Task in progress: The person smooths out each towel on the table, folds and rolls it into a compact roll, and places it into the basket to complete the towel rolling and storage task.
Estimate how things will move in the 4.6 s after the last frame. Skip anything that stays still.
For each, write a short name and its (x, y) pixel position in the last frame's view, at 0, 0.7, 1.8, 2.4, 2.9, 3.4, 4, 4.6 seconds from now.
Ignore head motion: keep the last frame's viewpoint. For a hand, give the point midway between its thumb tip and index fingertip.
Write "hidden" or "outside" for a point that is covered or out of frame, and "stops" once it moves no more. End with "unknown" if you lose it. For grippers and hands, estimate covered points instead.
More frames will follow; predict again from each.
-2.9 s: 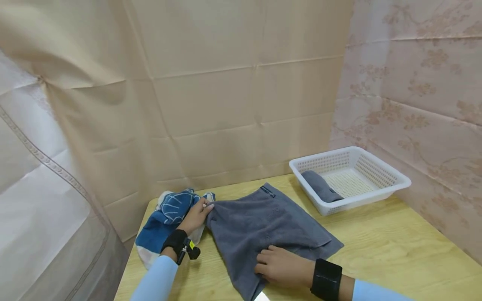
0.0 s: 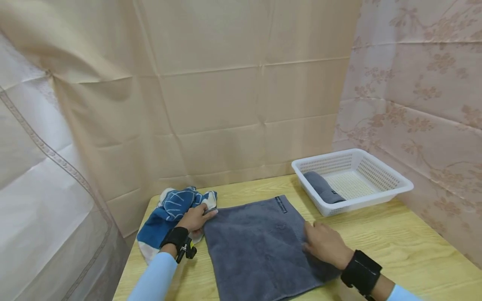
gray towel: (260, 247) (262, 243) (258, 240) (277, 240) (285, 245) (269, 244) (264, 242) (259, 257)
left hand: (214, 214) (215, 209) (204, 201) (248, 177) (275, 218) (264, 226) (254, 218) (245, 223)
right hand: (296, 244) (212, 294) (220, 292) (311, 255) (329, 275) (283, 263) (254, 281) (256, 210)

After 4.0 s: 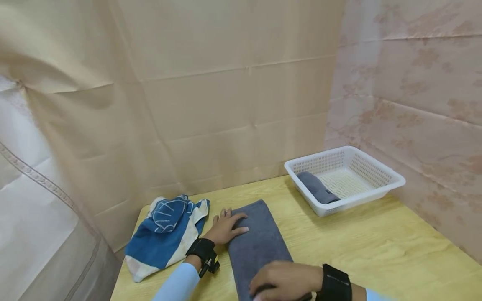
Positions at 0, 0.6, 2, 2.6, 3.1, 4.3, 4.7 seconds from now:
gray towel: (260, 247) (256, 262) (256, 262) (258, 262) (257, 262) (254, 265) (258, 260)
left hand: (249, 223) (240, 229) (224, 225) (229, 230) (231, 227) (228, 233) (225, 232)
right hand: (252, 289) (251, 214) (262, 216) (260, 221) (260, 216) (265, 226) (263, 221)

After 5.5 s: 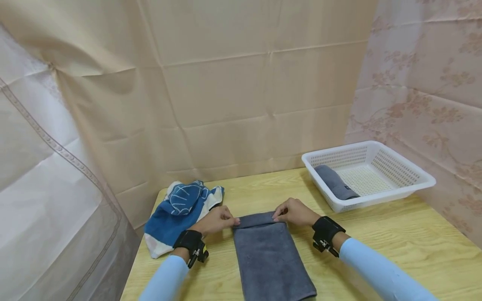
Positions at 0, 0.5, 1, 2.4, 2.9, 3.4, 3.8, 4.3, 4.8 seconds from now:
gray towel: (270, 255) (269, 253) (268, 254) (261, 248) (264, 250) (264, 251) (265, 250) (263, 245) (259, 241)

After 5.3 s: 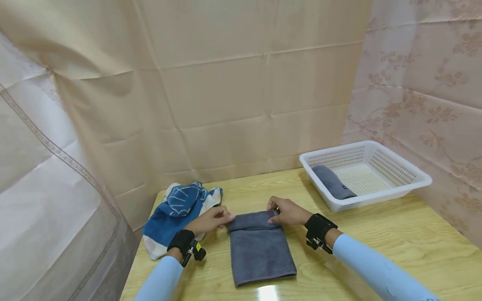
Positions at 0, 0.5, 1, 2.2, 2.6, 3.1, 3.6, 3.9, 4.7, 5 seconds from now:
gray towel: (260, 244) (261, 245) (261, 245) (255, 232) (256, 233) (256, 233) (255, 235) (254, 230) (253, 222) (253, 224)

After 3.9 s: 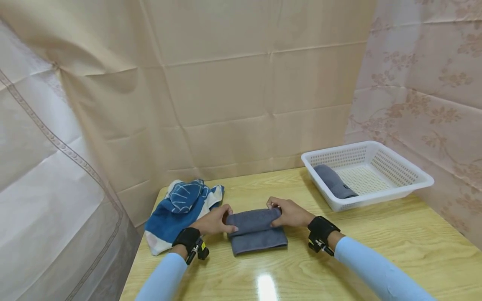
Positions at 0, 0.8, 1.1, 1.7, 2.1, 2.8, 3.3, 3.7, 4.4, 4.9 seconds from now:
left hand: (235, 224) (234, 220) (233, 214) (236, 222) (237, 222) (238, 223) (240, 224) (245, 228) (243, 232) (245, 223)
right hand: (271, 219) (269, 210) (267, 209) (270, 213) (269, 214) (273, 219) (270, 226) (268, 227) (267, 227) (272, 222)

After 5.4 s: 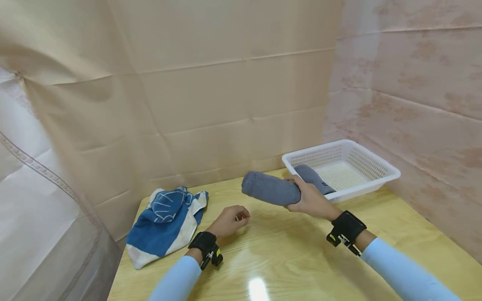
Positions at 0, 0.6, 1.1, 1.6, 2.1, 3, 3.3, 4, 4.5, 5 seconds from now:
gray towel: (271, 189) (302, 164) (310, 163) (314, 162) (323, 161) (326, 161) (328, 162) (327, 165) (328, 171) (326, 174)
left hand: (252, 219) (309, 202) (313, 205) stops
right hand: (285, 193) (316, 172) (324, 172) (327, 170) (336, 170) (339, 170) (341, 171) (340, 172) (340, 176) (339, 181)

